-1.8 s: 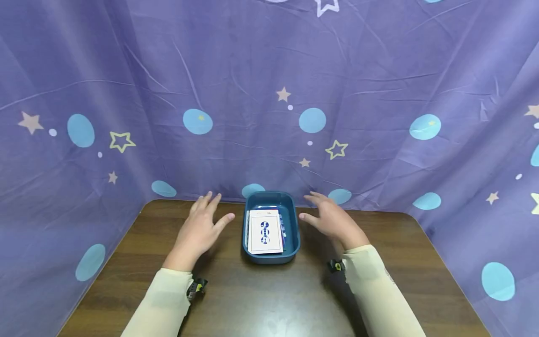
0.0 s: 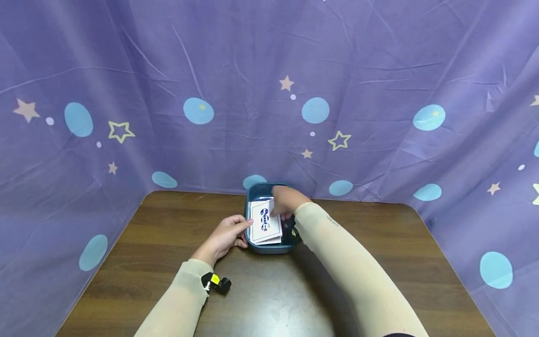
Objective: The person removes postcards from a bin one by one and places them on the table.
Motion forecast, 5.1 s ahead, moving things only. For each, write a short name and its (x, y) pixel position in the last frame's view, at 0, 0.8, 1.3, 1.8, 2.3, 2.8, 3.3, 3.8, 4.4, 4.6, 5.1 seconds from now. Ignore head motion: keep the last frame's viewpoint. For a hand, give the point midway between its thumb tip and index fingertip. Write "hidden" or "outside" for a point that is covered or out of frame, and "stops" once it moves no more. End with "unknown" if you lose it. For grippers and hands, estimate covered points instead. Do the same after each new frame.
white postcard with blue emblem and thin border: (265, 220) (291, 208) (317, 205) (329, 216) (332, 221) stops
right hand: (266, 206) (293, 197) (320, 195) (329, 207) (334, 218) (335, 219) (313, 208) (272, 202) (263, 217) (263, 218) (266, 214)

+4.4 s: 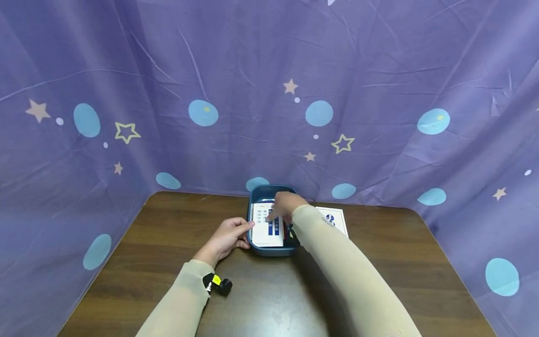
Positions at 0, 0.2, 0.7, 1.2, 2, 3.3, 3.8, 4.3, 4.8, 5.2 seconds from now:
white postcard with blue text bars: (268, 225) (268, 225) (270, 222) (278, 216) (317, 207) (341, 223) (337, 224) (331, 224) (327, 224) (325, 226)
right hand: (266, 219) (266, 220) (269, 216) (275, 203) (318, 195) (341, 216) (338, 218) (336, 221) (331, 222) (324, 213)

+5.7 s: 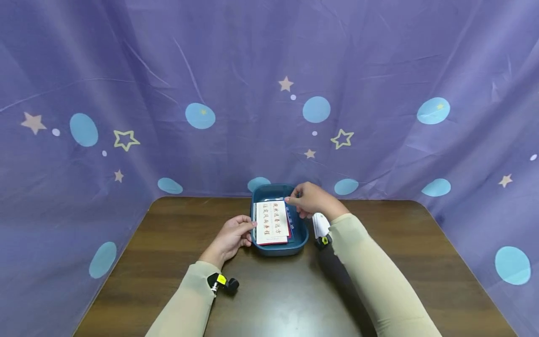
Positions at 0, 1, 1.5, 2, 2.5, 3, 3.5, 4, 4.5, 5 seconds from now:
cream postcard with orange calligraphy: (272, 222) (273, 224) (272, 210) (292, 192) (326, 196) (335, 217) (331, 222) (326, 222) (322, 222) (322, 219)
right hand: (283, 204) (268, 218) (275, 205) (297, 186) (332, 195) (339, 215) (337, 221) (329, 221) (323, 221) (320, 211)

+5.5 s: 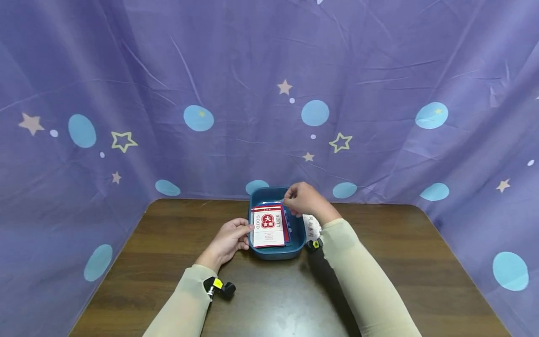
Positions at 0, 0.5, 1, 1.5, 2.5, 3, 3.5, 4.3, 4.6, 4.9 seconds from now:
white and red Good Luck postcard: (268, 226) (268, 226) (269, 226) (275, 221) (324, 203) (322, 220) (320, 224) stops
right hand: (278, 205) (264, 218) (266, 221) (271, 206) (326, 195) (324, 214) (326, 220) (320, 213) (309, 208) (297, 209)

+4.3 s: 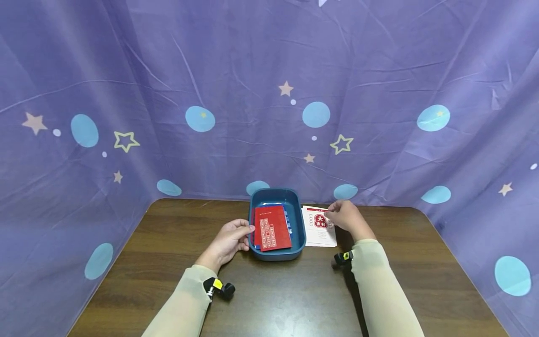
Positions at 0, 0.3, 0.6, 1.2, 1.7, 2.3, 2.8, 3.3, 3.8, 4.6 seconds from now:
red postcard with three lines of small text: (273, 228) (273, 228) (273, 228) (273, 228) (271, 229) (272, 228) (288, 220) (322, 226) (334, 233) (326, 230)
right hand: (321, 214) (310, 209) (297, 210) (273, 208) (267, 213) (270, 213) (288, 202) (324, 208) (338, 213) (328, 218)

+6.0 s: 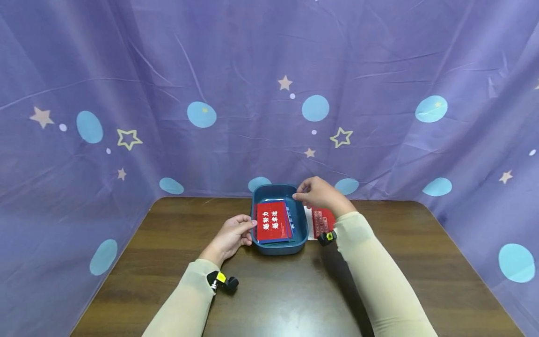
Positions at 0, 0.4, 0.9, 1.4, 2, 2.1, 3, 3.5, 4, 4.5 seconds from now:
red postcard with large white characters: (273, 221) (273, 221) (272, 222) (275, 218) (283, 210) (289, 209) (334, 206) (328, 218) stops
right hand: (290, 198) (267, 200) (269, 213) (273, 209) (282, 199) (288, 197) (335, 202) (331, 215) (332, 217) (329, 210)

